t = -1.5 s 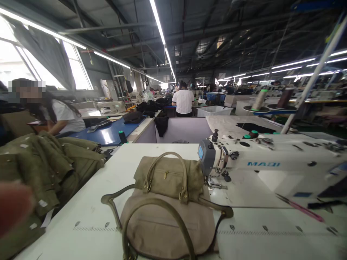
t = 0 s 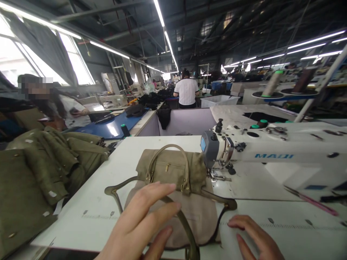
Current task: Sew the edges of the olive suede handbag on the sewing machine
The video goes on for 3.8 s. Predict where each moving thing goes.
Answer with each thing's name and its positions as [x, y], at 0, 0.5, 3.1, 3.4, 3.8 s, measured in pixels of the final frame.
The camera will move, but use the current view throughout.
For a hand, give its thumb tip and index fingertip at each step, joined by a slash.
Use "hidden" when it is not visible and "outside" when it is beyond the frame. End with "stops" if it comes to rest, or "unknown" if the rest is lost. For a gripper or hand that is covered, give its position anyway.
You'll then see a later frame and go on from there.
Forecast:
left hand: [161, 220]/[178, 207] [167, 195]/[186, 189] [164, 185]/[173, 173] [205, 196]/[219, 191] [199, 208]/[218, 191]
right hand: [238, 234]/[231, 227] [228, 244]/[221, 230] [230, 240]/[222, 225] [220, 243]/[218, 228] [220, 238]/[214, 240]

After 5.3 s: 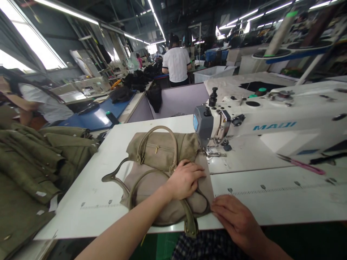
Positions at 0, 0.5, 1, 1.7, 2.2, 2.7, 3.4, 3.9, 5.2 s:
olive suede handbag with taupe lining: [164, 176] [159, 163] [164, 173] [168, 171] [171, 166] [170, 162] [170, 148] [167, 140] [130, 195]
left hand: [198, 180]/[207, 176] [197, 179]/[207, 178] [198, 181]/[207, 172] [202, 182]/[210, 175] [203, 180]/[210, 176] [207, 205]/[208, 181] [204, 179]/[206, 168] [201, 163]/[202, 154] [167, 176]/[167, 157]

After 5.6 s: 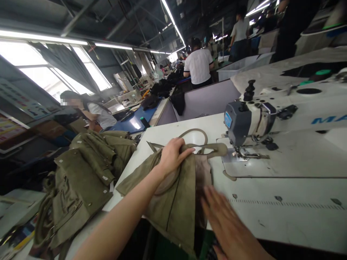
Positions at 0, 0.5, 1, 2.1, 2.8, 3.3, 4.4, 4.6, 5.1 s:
olive suede handbag with taupe lining: [171, 191] [181, 201] [179, 207] [186, 174] [199, 181] [199, 182] [202, 181] [201, 175] [198, 162]
left hand: [192, 149]/[184, 150] [199, 162]/[207, 151] [211, 167]/[221, 163] [216, 143]/[213, 140] [232, 152]/[230, 148] [231, 151]/[229, 141] [243, 189]/[250, 184] [229, 175]/[235, 177] unknown
right hand: [216, 233]/[200, 199] [249, 234]/[222, 213] [242, 235]/[226, 238] [243, 183]/[225, 180] [261, 204]/[242, 195] [261, 207]/[242, 198] [272, 220]/[249, 213] [265, 206]/[246, 201] [259, 181]/[243, 183]

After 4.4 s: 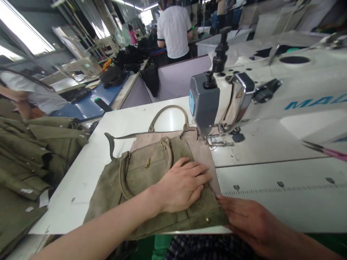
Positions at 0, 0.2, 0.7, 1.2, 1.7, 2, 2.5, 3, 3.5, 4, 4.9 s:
olive suede handbag with taupe lining: [160, 184] [160, 175] [159, 158] [145, 168] [134, 198] [159, 205] [158, 205] [158, 208] [160, 207] [166, 203] [165, 178]
left hand: [204, 188]/[212, 179] [192, 171]/[198, 172] unknown
right hand: [227, 223]/[207, 217] [223, 206]/[206, 201] [221, 176]/[205, 178] [216, 189]/[200, 186] [208, 197]/[194, 196] [212, 200]/[199, 203] [212, 207]/[194, 202] [219, 201]/[211, 193] [225, 221]/[204, 208] [234, 234]/[207, 222] [221, 176]/[199, 175]

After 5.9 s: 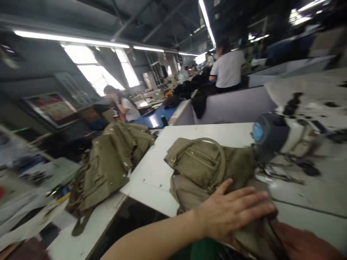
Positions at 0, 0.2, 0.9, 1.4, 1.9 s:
olive suede handbag with taupe lining: [217, 191] [212, 184] [216, 187] [218, 182] [218, 178]
left hand: [252, 232]/[271, 207] [255, 250]/[271, 213] [275, 204]/[275, 185] [260, 190]/[271, 181] [256, 236]/[270, 224]

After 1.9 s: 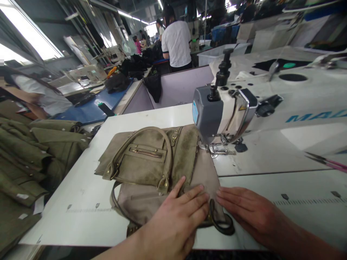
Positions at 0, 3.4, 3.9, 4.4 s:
olive suede handbag with tassel: [19, 191] hidden hidden [135, 197]
right hand: [234, 207]/[217, 200] [212, 184]/[206, 173] unknown

